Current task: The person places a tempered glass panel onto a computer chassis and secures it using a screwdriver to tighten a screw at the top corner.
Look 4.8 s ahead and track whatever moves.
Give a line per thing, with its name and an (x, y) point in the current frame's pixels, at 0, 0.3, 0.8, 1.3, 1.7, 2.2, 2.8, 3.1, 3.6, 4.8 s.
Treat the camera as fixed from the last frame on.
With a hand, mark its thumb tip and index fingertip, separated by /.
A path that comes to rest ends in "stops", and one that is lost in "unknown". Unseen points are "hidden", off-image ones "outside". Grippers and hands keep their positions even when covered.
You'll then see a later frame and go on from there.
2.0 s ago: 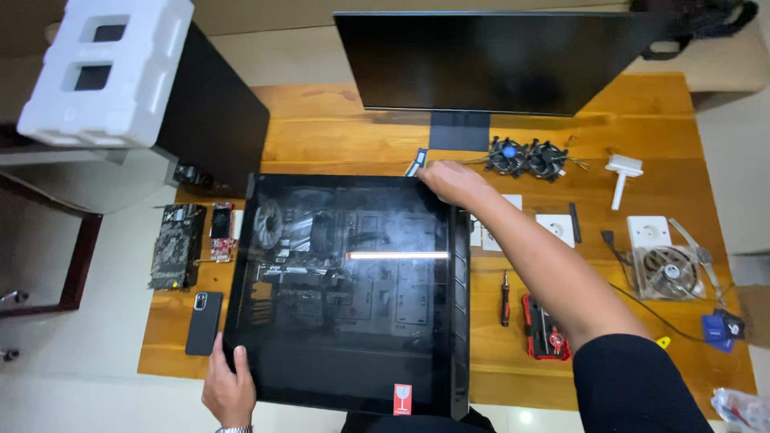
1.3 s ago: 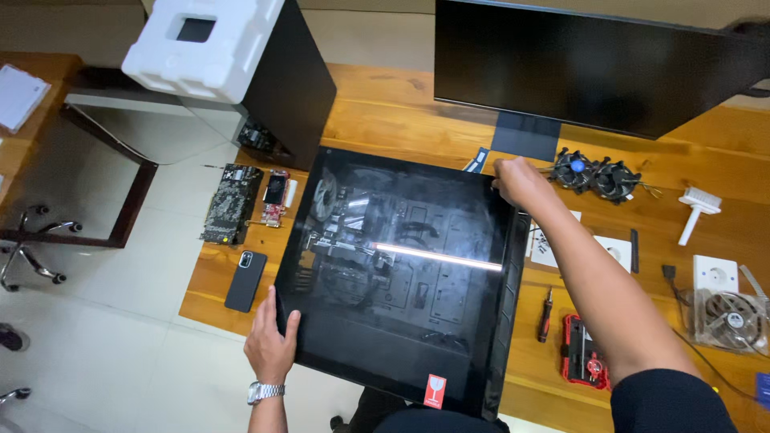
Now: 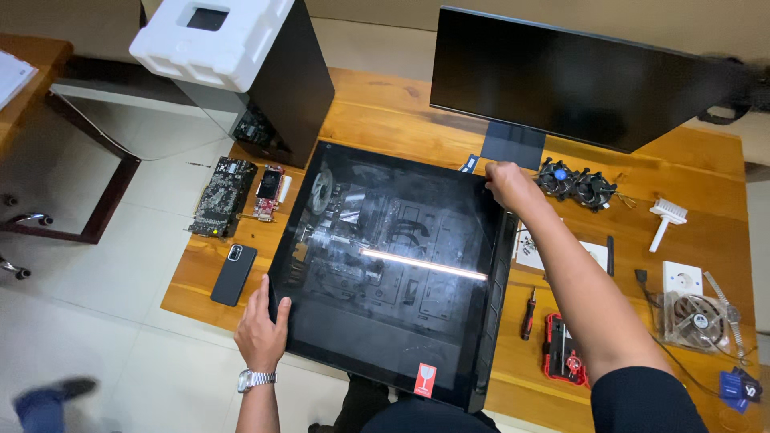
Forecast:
tempered glass side panel: (387, 267) (387, 266) (387, 269) (386, 268) (384, 267) (377, 264) stops

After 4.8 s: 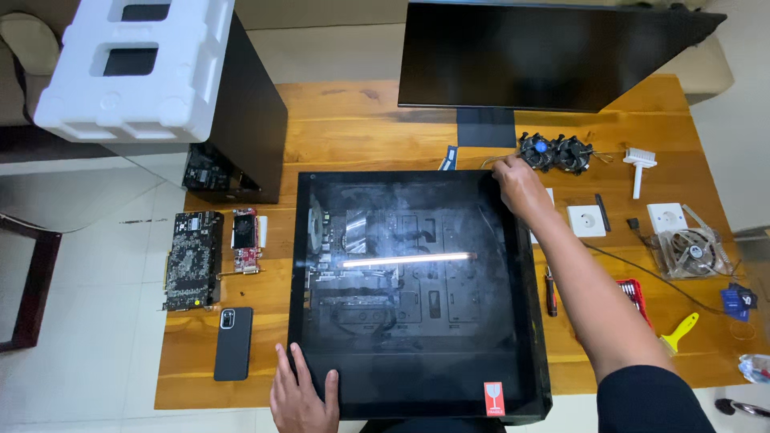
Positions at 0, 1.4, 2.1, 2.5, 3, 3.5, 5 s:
right hand: (502, 177)/(497, 175) (496, 151)/(509, 170) (495, 166)/(498, 173) (506, 169)/(500, 168) (500, 175)/(495, 170) (498, 176)/(497, 176) (498, 169)/(494, 168)

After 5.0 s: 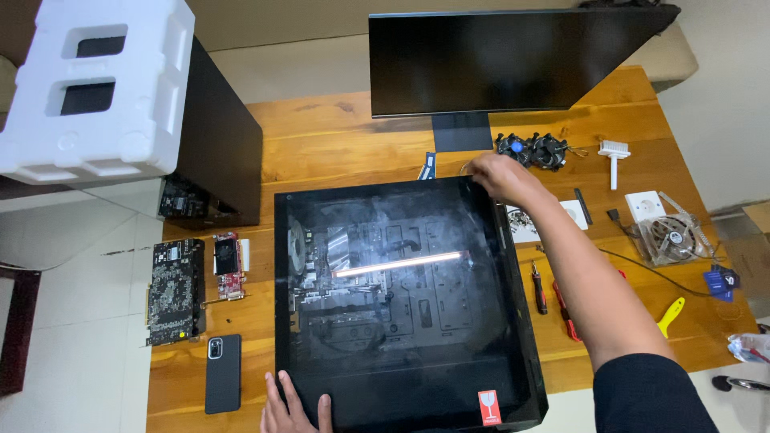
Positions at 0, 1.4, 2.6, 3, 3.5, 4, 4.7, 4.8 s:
left hand: (325, 391)/(282, 371) (321, 392)/(279, 371) (318, 390)/(276, 371) (317, 388)/(275, 370) (322, 392)/(274, 374) (457, 239)/(459, 230) (470, 178)/(466, 174) (470, 178)/(464, 173)
right hand: (475, 174)/(471, 173) (474, 179)/(472, 175) (476, 179)/(474, 176) (486, 180)/(483, 186) (475, 178)/(473, 183) (475, 180)/(472, 175) (461, 174)/(462, 168) (460, 174)/(461, 168)

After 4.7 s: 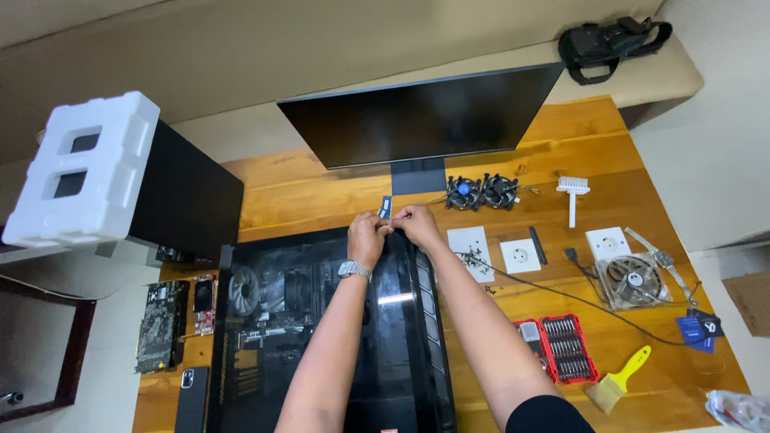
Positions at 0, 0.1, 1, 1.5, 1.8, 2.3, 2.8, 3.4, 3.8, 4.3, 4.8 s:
left hand: (392, 227)/(388, 223) (391, 227)/(386, 223) (392, 226)/(389, 223) (388, 227)/(388, 222) (386, 223)/(386, 220) (387, 224)/(390, 218) (385, 226)/(389, 221) (383, 227)/(389, 223) (380, 228)/(388, 223) (379, 225)/(387, 221) (369, 234)/(387, 229)
right hand: (388, 222)/(392, 216) (388, 222)/(391, 216) (391, 222)/(394, 216) (393, 231)/(387, 222) (383, 229)/(381, 221) (391, 222)/(390, 221) (396, 228)/(395, 229) (393, 224)/(400, 226) (393, 221)/(398, 227) (385, 226)/(395, 232) (406, 225)/(407, 217)

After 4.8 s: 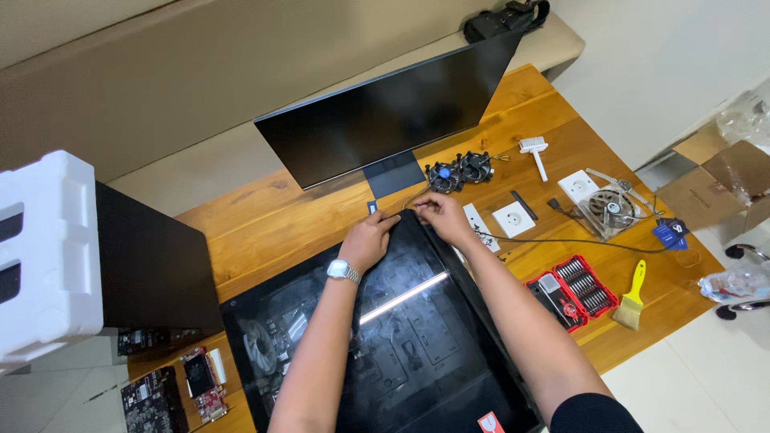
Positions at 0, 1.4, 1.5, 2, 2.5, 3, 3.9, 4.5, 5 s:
small black thumbscrew: (410, 208) (414, 213) (413, 213) (409, 213) (398, 215) stops
left hand: (385, 230)/(401, 220) (394, 224)/(399, 220) (398, 220)/(399, 219) (398, 218)/(396, 213) (389, 218)/(393, 213) (390, 219)/(396, 215) (395, 217)/(392, 213) stops
right hand: (418, 211)/(415, 203) (416, 215)/(417, 204) (417, 215)/(418, 205) (413, 218)/(415, 206) (406, 218)/(400, 214) (403, 218)/(400, 219) (396, 220)/(394, 214) (398, 219)/(400, 211) (400, 219)/(401, 212)

